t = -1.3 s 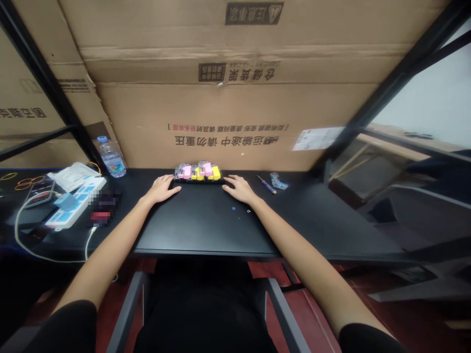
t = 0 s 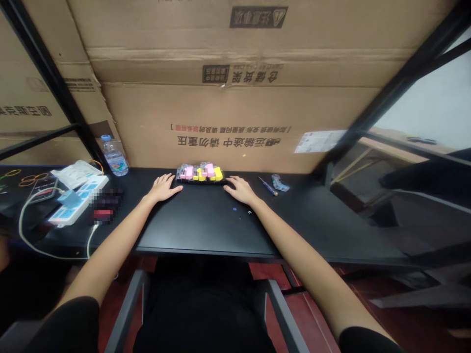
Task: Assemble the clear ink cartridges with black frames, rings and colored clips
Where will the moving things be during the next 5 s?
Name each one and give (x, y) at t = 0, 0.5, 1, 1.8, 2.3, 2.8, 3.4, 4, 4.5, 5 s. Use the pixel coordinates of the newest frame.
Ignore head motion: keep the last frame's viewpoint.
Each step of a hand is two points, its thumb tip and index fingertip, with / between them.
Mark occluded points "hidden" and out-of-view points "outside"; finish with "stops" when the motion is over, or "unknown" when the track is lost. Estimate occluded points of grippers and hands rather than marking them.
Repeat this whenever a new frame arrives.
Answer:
clear cartridge with pink cap: (208, 170) (208, 170) (208, 170) (208, 170) (208, 170) (208, 170) (208, 170) (208, 170) (208, 170) (197, 178)
right hand: (225, 186)/(225, 180) (225, 186)/(225, 180) (225, 186)/(225, 180) (229, 183)/(225, 179) (228, 185)/(225, 179) (243, 168)/(234, 168) (231, 174)/(236, 166) (221, 182)/(221, 172) (205, 192)/(203, 177) (208, 192)/(199, 185)

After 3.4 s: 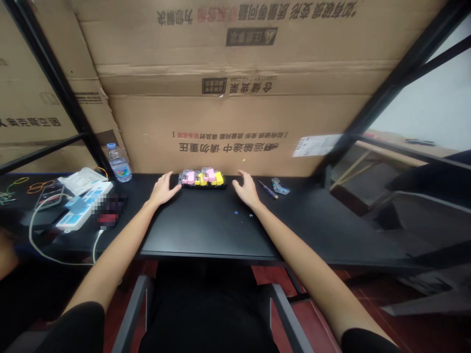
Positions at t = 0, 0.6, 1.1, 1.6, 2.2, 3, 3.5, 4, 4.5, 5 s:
clear cartridge with pink cap: (208, 175) (208, 175) (208, 175) (199, 183) (196, 193) (189, 191) (192, 196) (193, 201) stops
pink plastic clip: hidden hidden hidden (206, 183) (207, 196) stops
purple screwdriver: (269, 190) (269, 190) (269, 190) (269, 190) (269, 190) (251, 200) (239, 207) (223, 205) (218, 211) (216, 214)
left hand: (179, 181)/(173, 172) (184, 191)/(177, 178) (184, 191)/(177, 177) (196, 190)/(194, 172) (199, 190)/(200, 188) (199, 198)/(196, 191) (202, 205)/(200, 198) stops
right hand: (232, 178)/(236, 170) (222, 186)/(221, 177) (207, 196)/(205, 181) (209, 196)/(201, 190) (210, 197)/(206, 189) (259, 186)/(257, 182) (235, 197)/(233, 192) (224, 191)/(221, 195) (225, 201)/(214, 201) (221, 208)/(217, 210)

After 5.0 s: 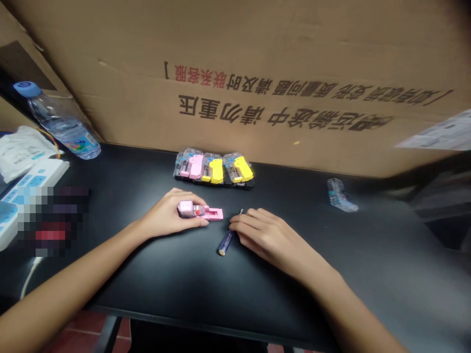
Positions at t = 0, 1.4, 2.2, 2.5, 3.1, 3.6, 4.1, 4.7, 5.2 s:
pink plastic clip: (214, 214) (219, 225) (219, 227) (219, 226) (217, 214) stops
purple screwdriver: (227, 238) (255, 214) (254, 218) (251, 217) (254, 221) (250, 217) (251, 217) (249, 220) (265, 212)
left hand: (208, 223)/(207, 210) (213, 235)/(213, 215) (213, 234)/(211, 218) (212, 233)/(213, 216) (209, 221)/(210, 206) (210, 221)/(210, 207) (210, 221)/(210, 207) (210, 224)/(211, 202) (208, 219)/(208, 205)
right hand: (239, 232)/(230, 234) (230, 217)/(228, 219) (228, 219)/(230, 220) (225, 217)/(218, 216) (229, 219)/(224, 219) (226, 218)/(218, 226) (226, 218)/(219, 219) (225, 215)/(218, 211) (238, 205)/(231, 202)

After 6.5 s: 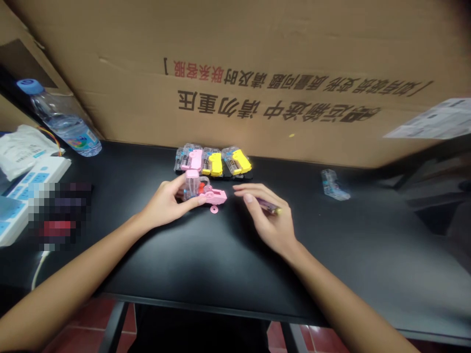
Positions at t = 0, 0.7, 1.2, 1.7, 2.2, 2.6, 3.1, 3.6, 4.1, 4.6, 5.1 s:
clear cartridge with pink cap: (193, 186) (207, 199) (212, 216) (208, 222) (156, 156) (153, 165) (144, 153) (127, 153) stops
pink plastic clip: (215, 197) (228, 211) (229, 211) (235, 207) (282, 191) (287, 188) stops
purple screwdriver: (266, 205) (237, 218) (248, 221) (255, 224) (295, 185) (301, 178) (290, 182) (279, 186) (269, 190) (262, 192) (262, 192)
left hand: (208, 200)/(204, 184) (211, 213)/(205, 203) (205, 215)/(220, 208) (202, 216)/(217, 212) (163, 164)/(148, 138) (157, 166)/(150, 158) (156, 171)/(153, 158) (177, 181)/(183, 169) (183, 187)/(190, 170) (187, 186)/(194, 167) (181, 183)/(193, 163)
right hand: (245, 194)/(234, 198) (224, 215)/(220, 214) (228, 212)/(227, 215) (232, 210)/(232, 214) (284, 185)/(284, 185) (291, 179)/(286, 177) (277, 181)/(273, 181) (270, 187)/(264, 187) (261, 189)/(255, 189) (254, 191)/(249, 192) (254, 191)/(249, 192)

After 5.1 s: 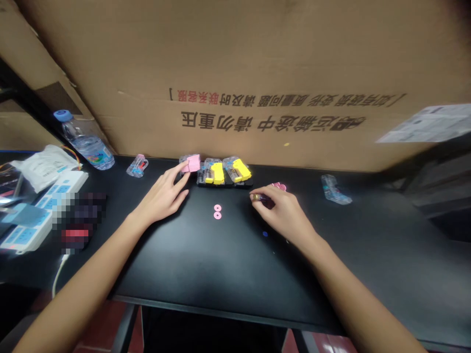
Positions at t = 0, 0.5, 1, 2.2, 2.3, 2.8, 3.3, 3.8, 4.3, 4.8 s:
clear cartridge with pink cap and clip: (191, 163) (176, 157) (193, 193) (203, 204) (212, 212) (208, 215) stops
purple screwdriver: (262, 198) (258, 202) (231, 224) (244, 217) (240, 223) (234, 225) (234, 222) (258, 214) (256, 210) (256, 208)
left hand: (186, 192)/(196, 173) (174, 174)/(181, 163) (191, 190)/(193, 177) (202, 202)/(203, 192) (211, 212)/(214, 202) (208, 224)/(211, 209) (214, 226)/(206, 212) (217, 229)/(217, 207) (216, 228)/(215, 212) (216, 229)/(216, 213)
right hand: (255, 198)/(250, 199) (251, 201)/(246, 201) (226, 221)/(215, 216) (230, 216)/(223, 201) (225, 221)/(220, 204) (224, 228)/(226, 227) (224, 229)/(221, 218) (259, 199)/(234, 207) (231, 209)/(229, 212) (231, 206)/(229, 213)

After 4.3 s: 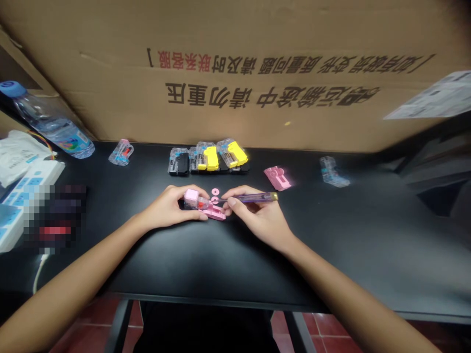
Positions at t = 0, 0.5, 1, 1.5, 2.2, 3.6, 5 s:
clear cartridge with pink cap and clip: (202, 203) (201, 204) (201, 204) (201, 204) (199, 202) (195, 204) (181, 182)
purple screwdriver: (252, 198) (252, 196) (251, 195) (248, 200) (253, 192) (255, 202) (233, 223)
left hand: (208, 218)/(208, 200) (209, 219)/(208, 202) (208, 218)/(208, 203) (208, 218)/(209, 202) (206, 215)/(207, 199) (204, 218)/(205, 201) (198, 190)/(192, 180)
right hand: (224, 198)/(223, 200) (225, 195)/(222, 201) (222, 200)/(221, 199) (218, 203)/(222, 204) (225, 191)/(227, 194) (228, 199)/(222, 201) (211, 222)/(204, 226)

